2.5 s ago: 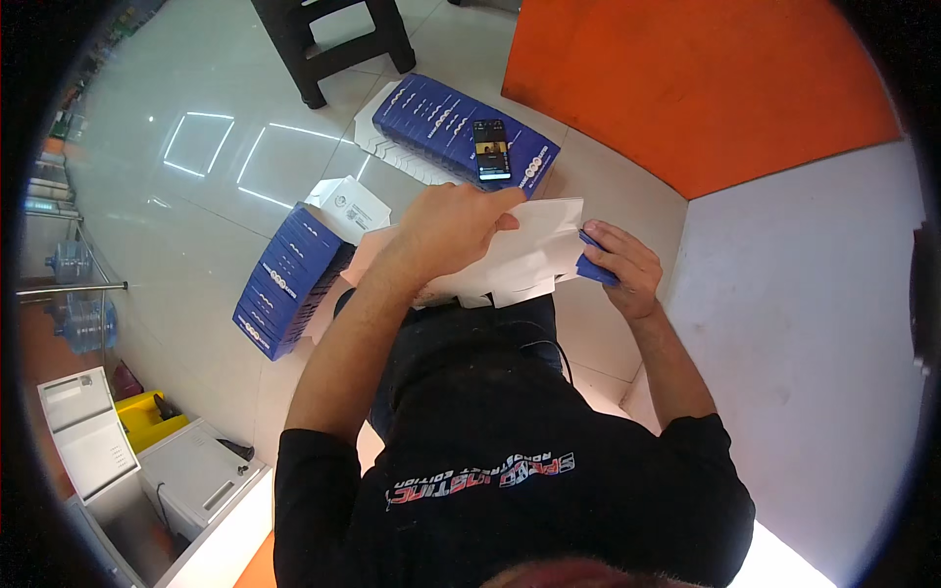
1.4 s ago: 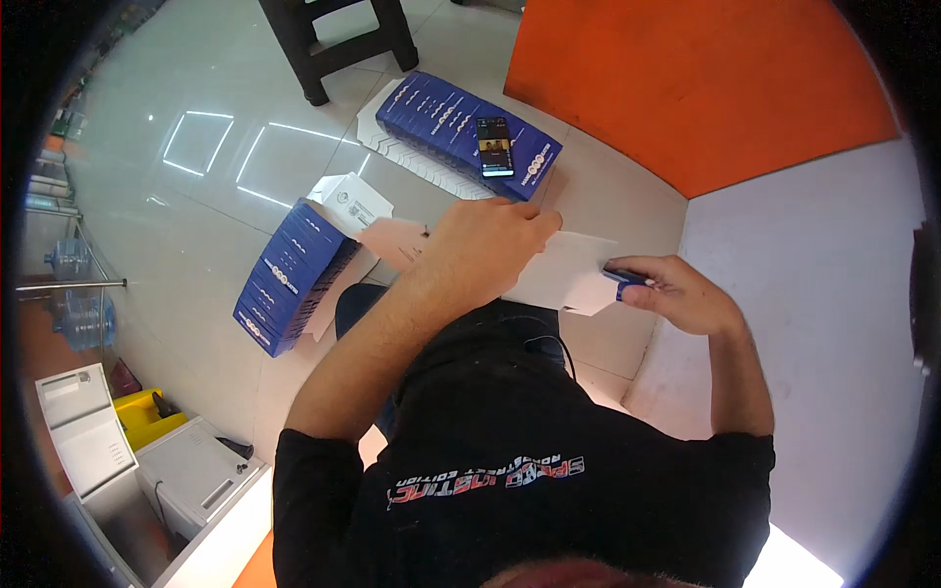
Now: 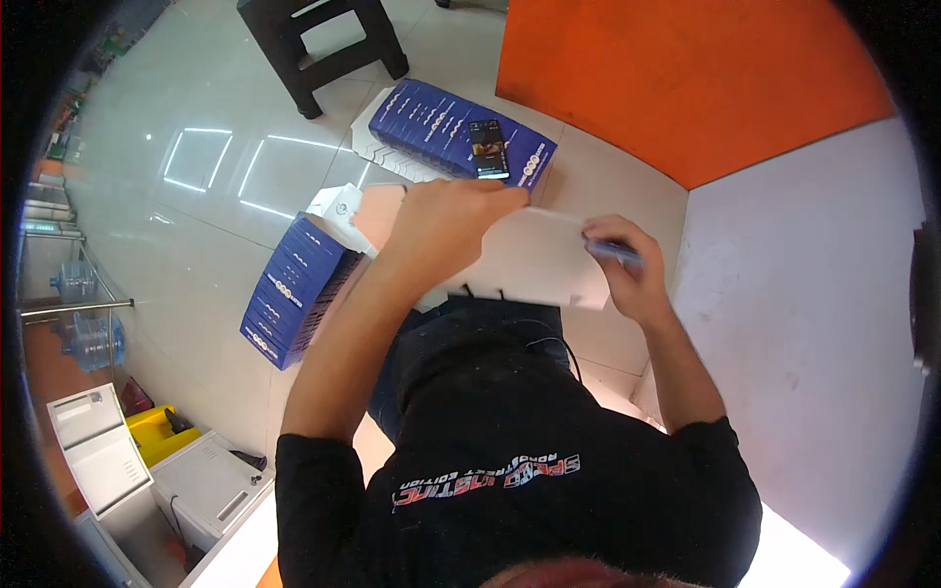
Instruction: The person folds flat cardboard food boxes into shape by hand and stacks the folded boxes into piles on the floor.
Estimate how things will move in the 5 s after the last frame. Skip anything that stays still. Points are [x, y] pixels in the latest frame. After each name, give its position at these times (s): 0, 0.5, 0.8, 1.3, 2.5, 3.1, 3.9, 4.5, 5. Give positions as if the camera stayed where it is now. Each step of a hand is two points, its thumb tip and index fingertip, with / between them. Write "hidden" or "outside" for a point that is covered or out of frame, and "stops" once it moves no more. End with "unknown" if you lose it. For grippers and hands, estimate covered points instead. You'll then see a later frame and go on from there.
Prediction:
stack of flat cardboard box blanks: [507, 253] [444, 243] [421, 256] [442, 194] [439, 189] [449, 193] [459, 189] [474, 317] [496, 458]
left hand: [485, 221]/[506, 201] [413, 296]/[394, 322] [397, 325]/[387, 354] [370, 260]/[375, 244] [378, 265]/[376, 252] [375, 256]/[371, 239] [372, 248]/[378, 236] [370, 311]/[380, 298] [413, 475]/[424, 478]
right hand: [588, 254]/[587, 224] [598, 177]/[545, 179] [507, 235]/[493, 238] [546, 214]/[558, 168] [561, 160]/[561, 130] [566, 154]/[555, 133] [563, 157]/[554, 151] [577, 305]/[543, 283] [583, 445]/[572, 441]

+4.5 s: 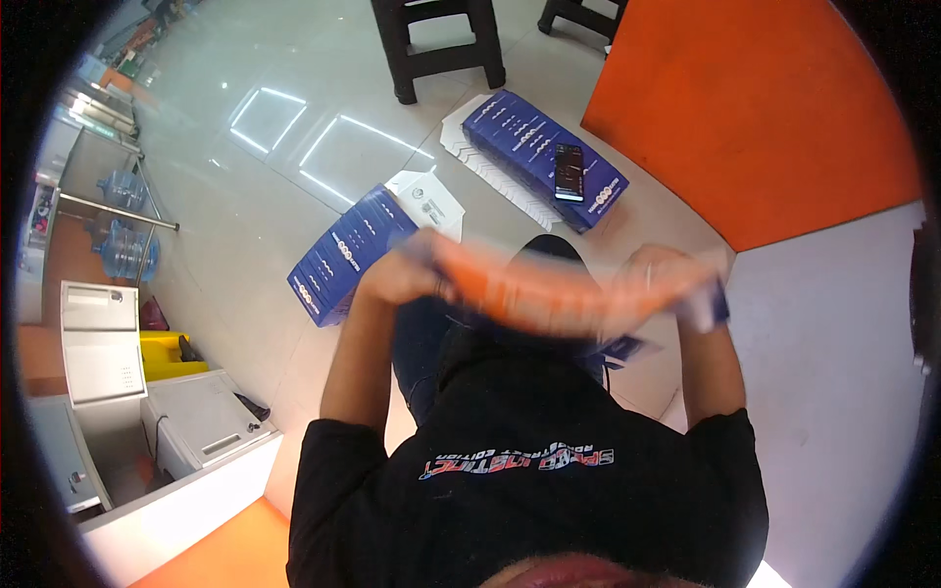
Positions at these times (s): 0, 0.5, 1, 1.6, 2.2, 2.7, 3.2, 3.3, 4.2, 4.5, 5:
stack of flat cardboard box blanks: [556, 294] [540, 432] [541, 428] [552, 430] [558, 442] [523, 460] [518, 461] [520, 460] [541, 457] [542, 469] [541, 473]
left hand: [467, 266]/[476, 258] [456, 433]/[465, 439] [455, 435]/[467, 437] [449, 449]/[457, 445] [462, 430]/[466, 447] [392, 424]/[475, 373] [421, 379]/[449, 378] [426, 373]/[452, 374] [436, 386]/[454, 393] [438, 376]/[458, 389] [445, 374]/[454, 384]
right hand: [641, 305]/[616, 281] [621, 433]/[609, 431] [629, 432]/[609, 432] [668, 389]/[632, 368] [626, 344]/[614, 355] [590, 403]/[575, 406] [584, 400]/[566, 402] [581, 399]/[564, 401] [650, 368]/[628, 362] [614, 334]/[590, 303] [612, 311]/[595, 307]

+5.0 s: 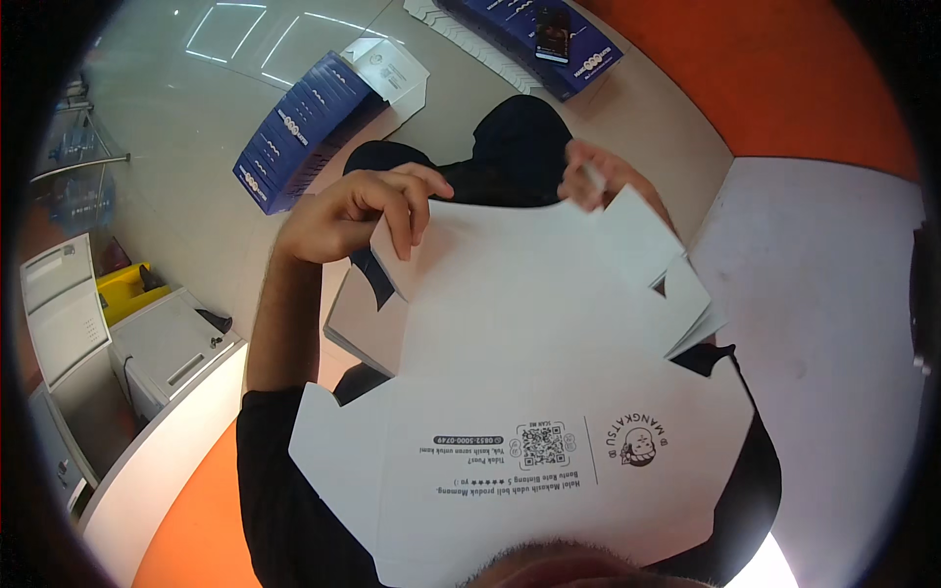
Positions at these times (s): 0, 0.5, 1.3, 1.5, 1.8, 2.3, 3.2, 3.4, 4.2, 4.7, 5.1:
stack of flat cardboard box blanks: [515, 375] [505, 378] [495, 388] [503, 390] [512, 394] [535, 342] [463, 163] [405, 134] [445, 173] outside [545, 23]
left hand: [387, 242]/[395, 253] [380, 236]/[408, 202] [419, 181]/[423, 202] [455, 219]/[438, 236] [463, 261]/[454, 270] [405, 93]/[439, 136] [443, 101]/[454, 63] [408, 53]/[450, 45] [359, 18]/outside outside unknown
right hand: [608, 170]/[585, 164] [513, 215]/[506, 231] [499, 209]/[488, 226] [497, 212]/[488, 229] [502, 221]/[493, 233] [607, 53]/[579, 47] outside outside outside outside outside

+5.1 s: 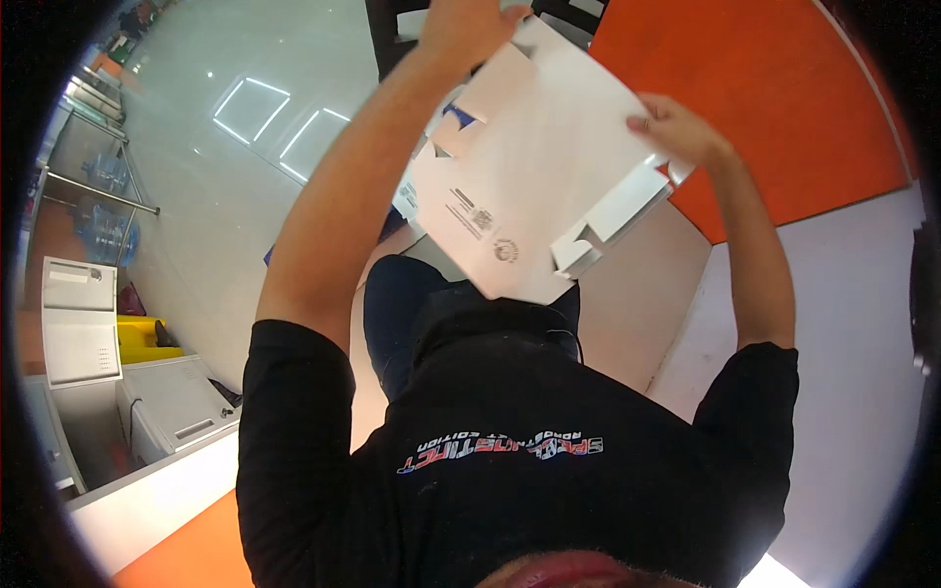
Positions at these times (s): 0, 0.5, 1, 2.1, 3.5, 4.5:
stack of flat cardboard box blanks: [537, 162] [550, 273] [553, 264] [530, 269] [563, 254] [587, 253]
left hand: [531, 29]/outside [568, 323]/[582, 269] [562, 318]/[591, 251] [557, 319]/[570, 265] [525, 289]/[537, 252] [540, 274]/[557, 247]
right hand: [626, 121]/[619, 115] [614, 303]/[611, 305] [622, 297]/[628, 256] [576, 261]/[586, 243] [598, 226]/[572, 225] [644, 276]/[642, 263]

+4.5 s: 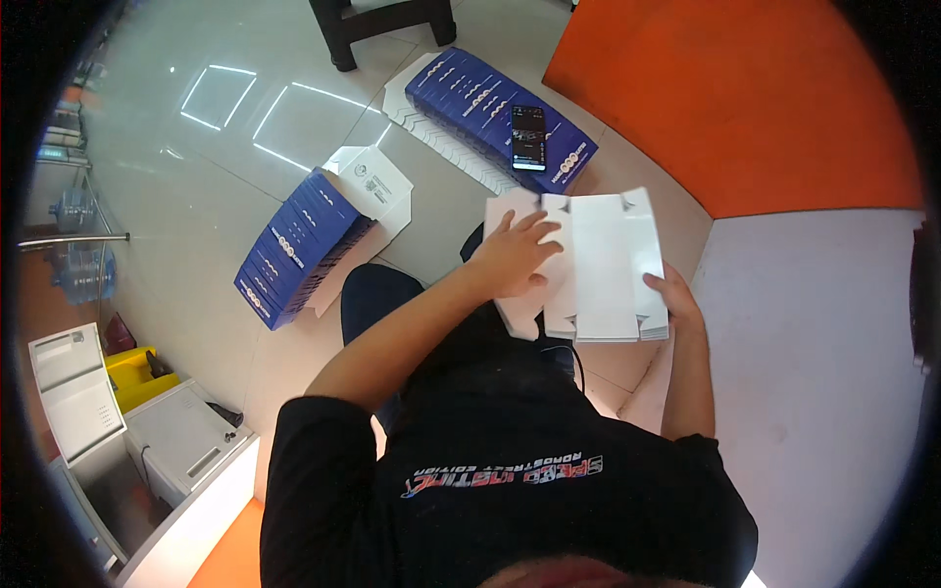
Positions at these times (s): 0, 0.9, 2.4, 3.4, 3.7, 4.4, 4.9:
stack of flat cardboard box blanks: [581, 268] [619, 294] stops
single blue and white cardboard food box: hidden hidden [630, 254] [607, 265] [607, 273] [619, 270] [600, 264]
left hand: [527, 286]/[545, 252] [382, 298]/[374, 277] [579, 309]/[584, 280] [597, 300]/[599, 301] [601, 280]/[596, 295] [600, 315]/[601, 313] [588, 303]/[600, 275]
right hand: [644, 273]/[640, 256] [581, 347]/[587, 327] [666, 271]/[667, 270] [616, 309]/[614, 303] [628, 307]/[622, 294] [648, 312]/[640, 302] [693, 311]/[680, 294]

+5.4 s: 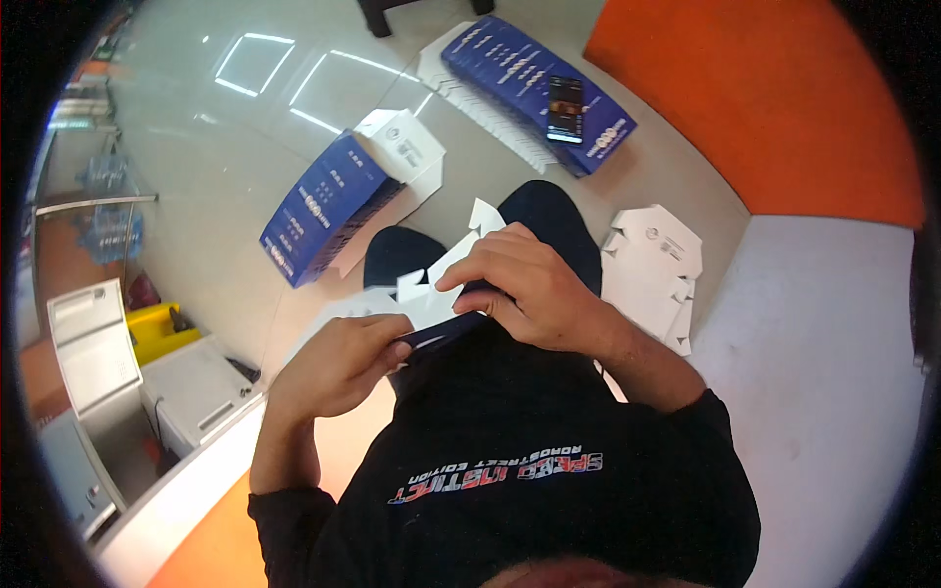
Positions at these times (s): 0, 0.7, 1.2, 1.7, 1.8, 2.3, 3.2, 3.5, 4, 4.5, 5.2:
single blue and white cardboard food box: [426, 312] [423, 324] [432, 319] [421, 314] [417, 310] [418, 296] [371, 194] [369, 223] [371, 220] [376, 216] [369, 230]
left hand: [403, 340]/[400, 337] [413, 360]/[413, 361] [425, 367]/[437, 361] [442, 365]/[453, 352] [442, 363]/[454, 349] [432, 334]/[428, 332] [311, 222]/[319, 192] [349, 245]/[343, 208] [366, 252]/[361, 219] [336, 259]/[346, 210] [281, 247]/[307, 197]
right hand: [457, 308]/[445, 274] [453, 325]/[461, 300] [453, 366]/[464, 337] [452, 352]/[447, 330] [451, 351]/[442, 328] [455, 325]/[437, 303] [424, 279]/[397, 255] [425, 265]/[403, 241] [432, 267]/[406, 249] [423, 265]/[406, 195] [400, 257]/[384, 191]

